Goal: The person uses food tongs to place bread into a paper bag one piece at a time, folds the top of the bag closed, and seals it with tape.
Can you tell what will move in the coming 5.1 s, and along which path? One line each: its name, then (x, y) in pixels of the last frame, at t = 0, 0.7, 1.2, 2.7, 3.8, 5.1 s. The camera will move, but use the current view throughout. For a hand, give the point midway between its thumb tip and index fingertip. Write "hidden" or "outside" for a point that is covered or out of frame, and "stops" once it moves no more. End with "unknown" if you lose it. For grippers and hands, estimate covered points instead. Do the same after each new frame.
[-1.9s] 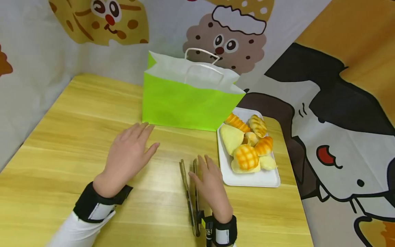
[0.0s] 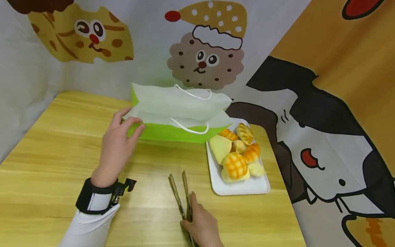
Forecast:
green paper bag: (178, 117) (164, 122) (168, 122) (176, 123) stops
metal food tongs: (183, 204) (192, 192) (199, 188) (253, 186) (241, 202) (226, 193)
left hand: (143, 125) (130, 129) (133, 136) (140, 134) (144, 136) (142, 136)
right hand: (188, 209) (199, 204) (206, 199) (253, 198) (245, 217) (228, 203)

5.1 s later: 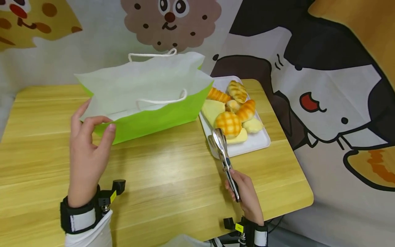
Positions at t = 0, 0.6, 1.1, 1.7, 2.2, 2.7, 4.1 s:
green paper bag: (148, 97) (149, 98) (149, 99) (151, 99) (150, 100) (149, 103) (142, 111)
metal food tongs: (226, 163) (230, 160) (234, 158) (232, 159) (234, 156) (253, 150) (229, 134)
round crosshatched bun: (228, 124) (228, 124) (239, 123) (234, 121) (236, 118) (265, 110) (177, 116)
left hand: (112, 125) (114, 126) (114, 127) (112, 126) (114, 129) (114, 134) (118, 145)
right hand: (230, 173) (234, 169) (237, 169) (235, 168) (238, 168) (256, 165) (247, 144)

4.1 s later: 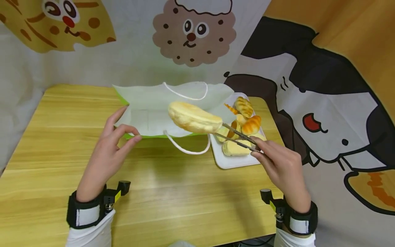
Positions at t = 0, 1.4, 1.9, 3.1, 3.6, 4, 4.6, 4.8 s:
green paper bag: (164, 112) (174, 115) (174, 115) (174, 114) (175, 113) stops
metal food tongs: (238, 139) (218, 123) (213, 125) (230, 120) (242, 117) (240, 117) (261, 138) (261, 145)
round crosshatched bun: (195, 117) (193, 114) (190, 118) (183, 128) stops
left hand: (140, 139) (143, 148) (142, 147) (144, 142) (145, 142) (145, 143) (145, 140) (144, 139)
right hand: (254, 148) (243, 126) (232, 126) (251, 130) (262, 136) (257, 138) (266, 155) (265, 161)

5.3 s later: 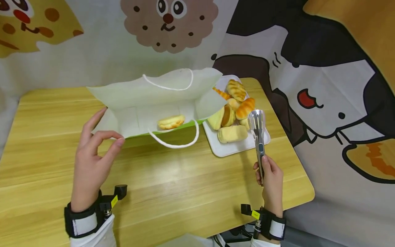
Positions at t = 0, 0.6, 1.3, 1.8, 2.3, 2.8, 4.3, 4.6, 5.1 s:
metal food tongs: (260, 144) (259, 153) (254, 159) (252, 157) (255, 161) (266, 161) (286, 147) (288, 141) (281, 131)
pale oblong bread roll: (233, 134) (233, 134) (233, 134) (233, 134) (236, 135) (246, 135) (272, 109) (273, 100) (259, 89)
right hand: (264, 158) (264, 164) (260, 169) (256, 168) (260, 170) (270, 171) (286, 161) (287, 156) (281, 146)

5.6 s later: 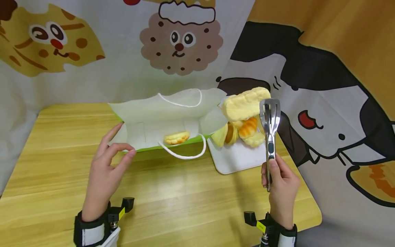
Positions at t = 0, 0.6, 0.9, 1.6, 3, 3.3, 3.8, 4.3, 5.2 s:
metal food tongs: (270, 141) (248, 134) (237, 135) (229, 133) (227, 135) (231, 134) (240, 135) (258, 140) (267, 154)
pale oblong bread roll: (246, 104) (218, 105) (206, 111) (201, 114) (190, 122) stops
right hand: (273, 156) (254, 155) (247, 154) (242, 149) (241, 149) (245, 149) (252, 153) (264, 158) (270, 166)

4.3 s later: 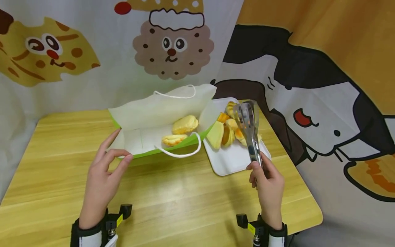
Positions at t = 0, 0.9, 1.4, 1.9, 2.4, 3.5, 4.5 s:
metal food tongs: (251, 139) (261, 153) (250, 161) (245, 165) (243, 162) (242, 160) (252, 157)
orange croissant: (241, 132) (241, 132) (241, 132) (241, 132) (241, 132) (244, 124) (251, 114)
right hand: (258, 156) (265, 165) (254, 172) (249, 175) (246, 172) (246, 168) (255, 168)

